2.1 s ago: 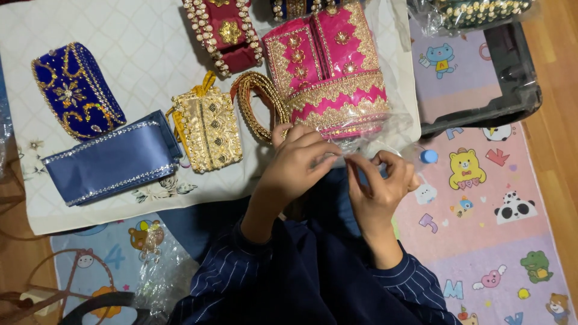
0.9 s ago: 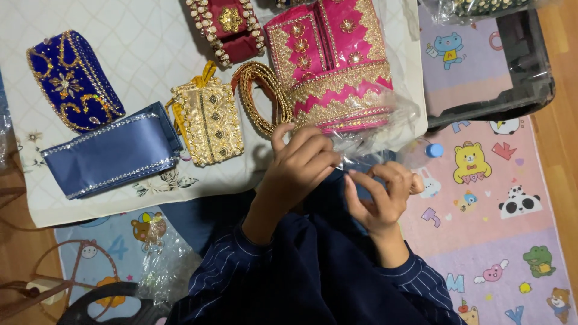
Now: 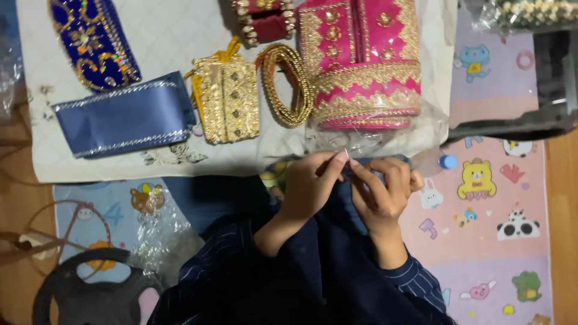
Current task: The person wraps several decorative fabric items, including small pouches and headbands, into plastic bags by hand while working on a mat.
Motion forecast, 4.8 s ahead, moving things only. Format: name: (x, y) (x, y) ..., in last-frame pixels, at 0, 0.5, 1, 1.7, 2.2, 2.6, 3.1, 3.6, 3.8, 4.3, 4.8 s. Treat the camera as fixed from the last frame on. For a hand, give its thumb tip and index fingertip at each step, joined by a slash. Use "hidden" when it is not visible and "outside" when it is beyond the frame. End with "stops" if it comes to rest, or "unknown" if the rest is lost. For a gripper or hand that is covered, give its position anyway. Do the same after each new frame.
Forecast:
clear plastic bag with pink and gold fabric bands: (366, 81) (359, 78) (360, 78) (364, 75) (358, 73) stops
left hand: (347, 157)/(346, 164) (327, 152)/(332, 155) (318, 150)/(319, 156) (311, 142)/(305, 141) (315, 143)/(314, 136) (319, 143)/(315, 139) (311, 143)/(308, 148) (312, 142)/(308, 145) (313, 141)/(310, 143) (317, 141)/(317, 140) (313, 140)/(309, 138)
right hand: (351, 162)/(352, 165) (328, 175)/(315, 170) (334, 159)/(325, 156) (317, 145)/(317, 142) (326, 145)/(321, 141) (318, 147)/(318, 141) (314, 151)/(316, 146) (316, 147)/(316, 141) (320, 147)/(324, 142) (321, 149)/(322, 148) (322, 146)/(321, 147)

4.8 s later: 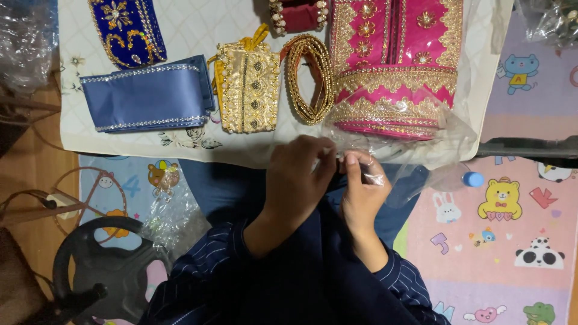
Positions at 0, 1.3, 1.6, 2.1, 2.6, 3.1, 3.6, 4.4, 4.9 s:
left hand: (338, 149)/(334, 147) (336, 154)/(335, 156) (337, 155)/(330, 156) (351, 155)/(341, 147) (346, 154)/(344, 150) (345, 155)/(340, 154) (339, 154)/(333, 157) (344, 153)/(339, 151) (345, 160)/(340, 151)

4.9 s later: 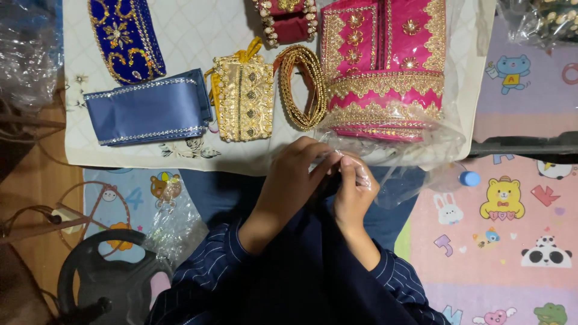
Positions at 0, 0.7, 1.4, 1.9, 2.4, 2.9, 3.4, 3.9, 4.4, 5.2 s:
clear plastic bag with pink and gold fabric bands: (384, 85) (386, 87) (387, 86) (386, 89) (382, 95) (390, 99) (385, 99) (382, 92) (389, 74) (386, 64)
left hand: (336, 160)/(331, 152) (332, 158)/(322, 165) (337, 168)/(349, 161) (331, 167)/(331, 172) (349, 192)/(354, 184) (352, 186)/(351, 185) (340, 198)/(346, 187) (343, 171)/(348, 161) (363, 115)/(364, 108) (367, 43)/(368, 39)
right hand: (342, 157)/(332, 162) (334, 156)/(330, 165) (346, 165)/(344, 171) (342, 168)/(340, 174) (370, 191)/(337, 216) (400, 203)/(455, 187) (452, 184)/(467, 193) (429, 256)/(472, 169) (419, 145)/(424, 145) (430, 85)/(429, 92)

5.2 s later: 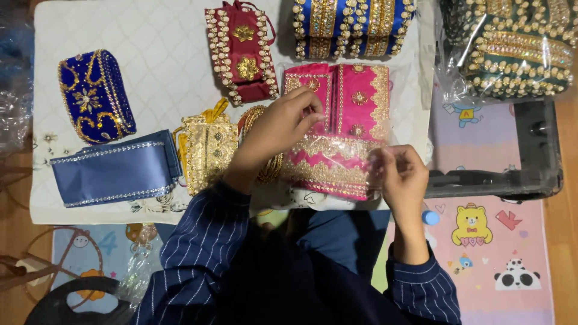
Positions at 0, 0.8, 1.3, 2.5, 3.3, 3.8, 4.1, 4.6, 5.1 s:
left hand: (318, 115)/(319, 111) (318, 110)/(314, 113) (328, 105)/(320, 105) (321, 117)/(320, 118) (320, 113)/(315, 106) (396, 101)/(385, 114) (399, 94)/(400, 87) (400, 86)/(392, 85) (398, 88)/(397, 79)
right hand: (379, 148)/(378, 154) (370, 136)/(385, 148) (377, 132)/(380, 152) (375, 130)/(379, 151) (389, 126)/(381, 149) (390, 124)/(378, 148) (388, 127)/(376, 147) (375, 131)/(376, 139) (386, 95)/(388, 94)

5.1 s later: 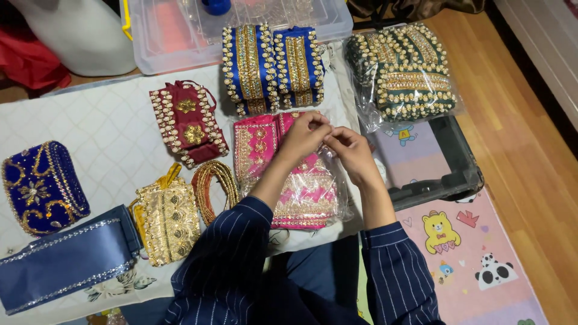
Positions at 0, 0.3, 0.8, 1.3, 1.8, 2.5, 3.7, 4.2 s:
left hand: (331, 131)/(329, 125) (335, 142)/(321, 140) (323, 150)/(320, 147) (321, 151)/(318, 155) (319, 154)/(318, 160) (335, 157)/(333, 160) (327, 199)/(320, 162) (306, 248)/(311, 192)
right hand: (323, 138)/(325, 137) (325, 136)/(327, 134) (324, 136)/(324, 135) (323, 137)/(323, 138) (326, 138)/(328, 143) (356, 144)/(365, 146) (386, 160)/(379, 158) (326, 197)/(384, 138)

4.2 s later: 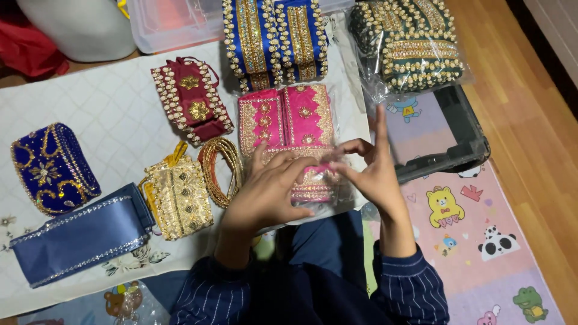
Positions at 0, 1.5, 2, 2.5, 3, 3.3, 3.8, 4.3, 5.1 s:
left hand: (310, 217)/(313, 162) (315, 147)/(312, 146) (311, 146)/(311, 144) (312, 145)/(309, 143) (312, 148)/(310, 144) (312, 148)/(311, 142) (311, 147)/(315, 136) (312, 160)/(311, 144) (292, 165)/(282, 138)
right hand: (328, 166)/(388, 102) (329, 136)/(362, 93) (347, 150)/(329, 124) (325, 145)/(318, 138) (320, 149)/(318, 139) (319, 149)/(323, 128) (321, 139)/(327, 134) (314, 157)/(309, 132) (298, 213)/(298, 172)

